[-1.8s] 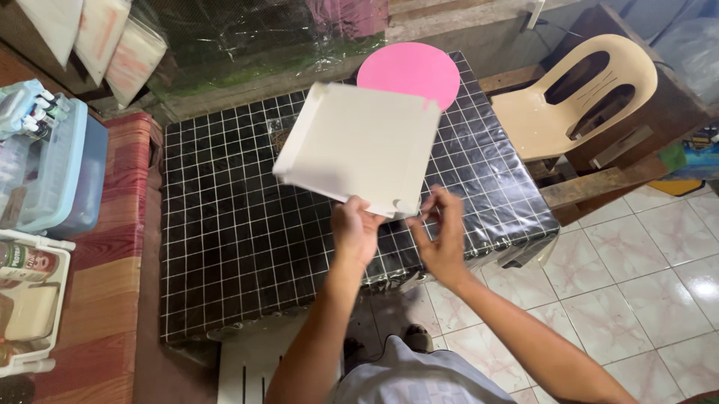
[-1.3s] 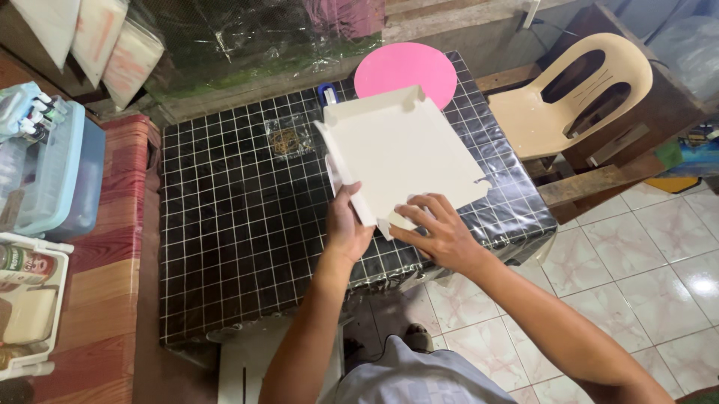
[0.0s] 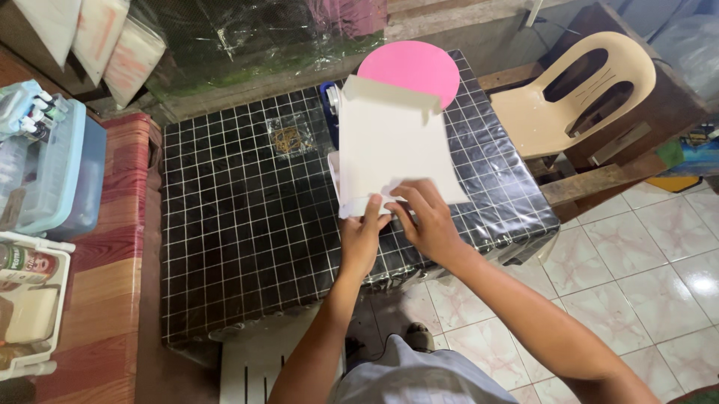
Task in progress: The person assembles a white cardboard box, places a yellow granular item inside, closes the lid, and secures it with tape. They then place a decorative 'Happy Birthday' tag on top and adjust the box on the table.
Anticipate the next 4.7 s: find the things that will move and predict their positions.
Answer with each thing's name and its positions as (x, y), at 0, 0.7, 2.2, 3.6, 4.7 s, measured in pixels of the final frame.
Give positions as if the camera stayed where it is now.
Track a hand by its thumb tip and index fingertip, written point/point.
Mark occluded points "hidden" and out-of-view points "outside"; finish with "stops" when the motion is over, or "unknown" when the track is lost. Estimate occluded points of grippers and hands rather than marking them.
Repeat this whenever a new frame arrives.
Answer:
white cardboard box lid: (395, 148) (391, 142) (378, 156) (328, 171) (360, 163)
left hand: (376, 198)/(382, 192) (366, 195)/(368, 184) (343, 205)/(360, 231) (396, 212)/(389, 205) (378, 205)/(393, 183)
right hand: (392, 204)/(395, 192) (408, 190)/(406, 212) (442, 176)/(442, 211) (428, 195)/(442, 167) (415, 201)/(410, 181)

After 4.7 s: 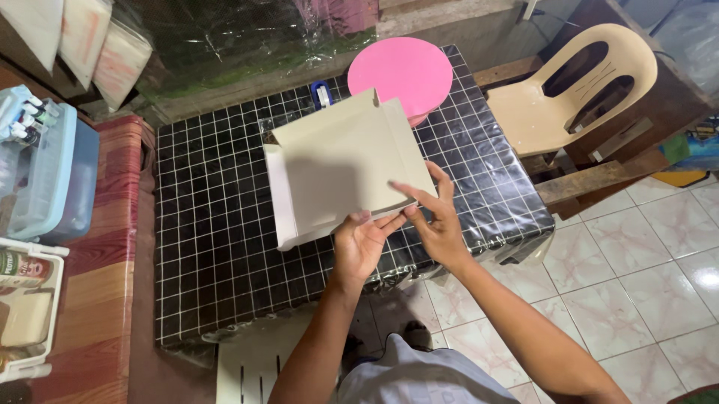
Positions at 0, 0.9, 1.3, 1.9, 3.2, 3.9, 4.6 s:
white cardboard box lid: (346, 168) (363, 168) (371, 160) (377, 165) (391, 161) (393, 169) (377, 170)
left hand: (363, 212)/(381, 189) (311, 196)/(344, 183) (317, 233)/(369, 187) (350, 227)/(368, 219) (355, 214)/(368, 236) (383, 228)/(390, 231) (367, 220)/(374, 232)
right hand: (402, 207)/(397, 186) (416, 232)/(394, 210) (387, 233)/(369, 208) (375, 241)/(364, 230) (410, 196)/(407, 212) (391, 213)/(392, 232) (419, 201)/(433, 235)

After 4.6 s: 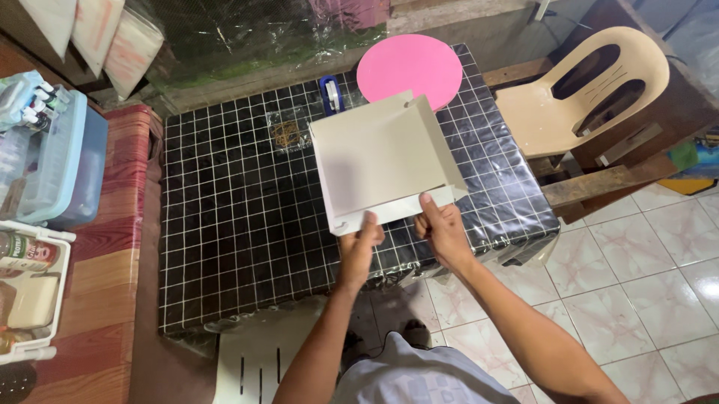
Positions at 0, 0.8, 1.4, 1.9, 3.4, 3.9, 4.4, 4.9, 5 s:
white cardboard box lid: (384, 163) (354, 175) (351, 173) (336, 178) (294, 208) (308, 222) (290, 219) stops
left hand: (373, 212)/(380, 224) (379, 217)/(385, 231) (320, 220)/(332, 242) (302, 222)/(313, 243) (333, 217)/(335, 223) (335, 214)/(339, 222) (340, 225)/(342, 227) (336, 233)/(335, 241) (337, 235)/(329, 243)
right hand: (426, 195)/(439, 229) (415, 206)/(424, 236) (406, 204)/(414, 229) (411, 205)/(407, 193) (351, 215)/(351, 209) (349, 211)/(352, 200) (351, 230)/(351, 220) (370, 240)/(354, 230) (370, 243)/(355, 232)

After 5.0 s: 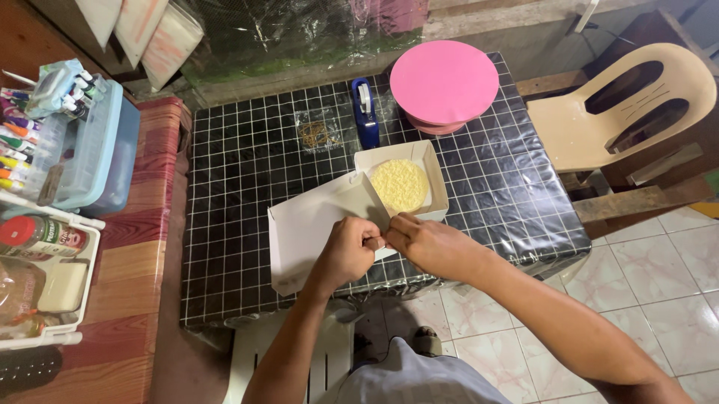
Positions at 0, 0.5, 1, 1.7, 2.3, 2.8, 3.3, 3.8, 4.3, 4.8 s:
white cardboard box lid: (326, 228) (331, 230) (352, 243) (349, 230) (342, 198) (346, 187) (343, 188) (345, 193) (321, 209) (359, 236)
left hand: (374, 242)/(366, 249) (374, 246)/(370, 252) (388, 230)/(387, 220) (386, 261)/(382, 246) (367, 215)/(360, 197) (380, 213)/(349, 183) (388, 212)/(353, 180) (390, 214)/(355, 187) (374, 207)/(350, 180) (387, 309)/(377, 283)
right hand: (409, 252)/(394, 240) (409, 252)/(393, 240) (389, 216)/(392, 209) (384, 196)/(379, 193) (374, 220)/(367, 203) (400, 227)/(399, 208) (399, 223)/(407, 207) (397, 223)/(406, 210) (393, 215)/(399, 204) (422, 176)/(420, 171)

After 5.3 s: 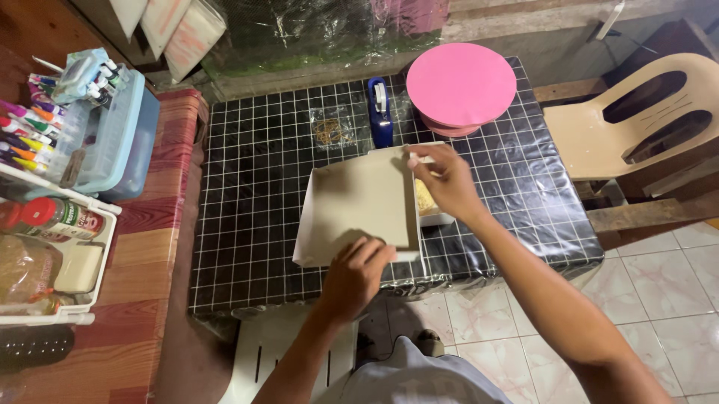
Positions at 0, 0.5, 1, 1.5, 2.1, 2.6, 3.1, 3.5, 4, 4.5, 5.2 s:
white cardboard box lid: (359, 209) (380, 224) (397, 228) (399, 228) (398, 224) (394, 233) (401, 230) (406, 235) (403, 216) (407, 186) (381, 196)
left hand: (382, 257)/(390, 250) (395, 205)/(393, 203) (419, 205)/(426, 215) (425, 206)/(429, 213) (421, 210)/(424, 210) (425, 214)/(424, 216) (426, 216)/(428, 207) (434, 211)/(433, 204) (429, 230)/(429, 213) (411, 226)/(414, 216) (398, 191)/(392, 181)
right hand: (411, 162)/(407, 149) (424, 196)/(410, 191) (444, 201)/(446, 185) (448, 195)/(452, 181) (444, 209)/(439, 198) (441, 221)/(440, 208) (442, 204)/(439, 199) (437, 200)/(434, 194) (435, 180)/(433, 176) (437, 153)/(448, 121) (435, 206)/(425, 195)

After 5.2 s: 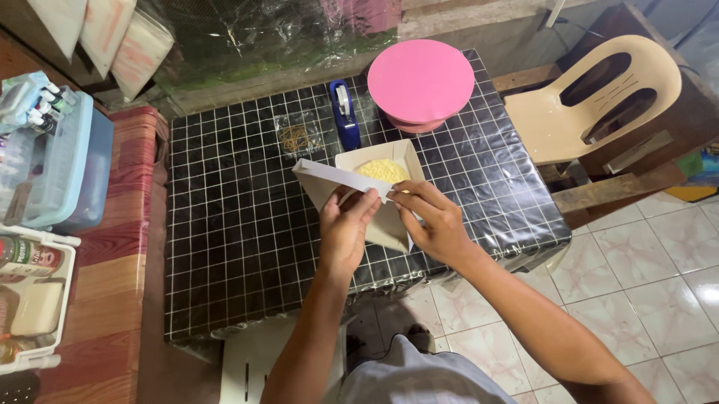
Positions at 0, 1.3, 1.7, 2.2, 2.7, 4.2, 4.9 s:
white cardboard box lid: (351, 200) (330, 178) (331, 173) (329, 173) (291, 206) (251, 210) (348, 175)
left hand: (368, 194)/(361, 183) (382, 198)/(357, 170) (391, 211)/(370, 184) (391, 216)/(371, 187) (376, 231)/(356, 215) (209, 299)/(200, 285) (314, 212)/(314, 210)
right hand: (404, 205)/(393, 195) (407, 208)/(405, 195) (401, 220)/(404, 205) (406, 222)/(406, 210) (394, 225)/(398, 224) (315, 234)/(305, 221) (393, 190)/(392, 181)

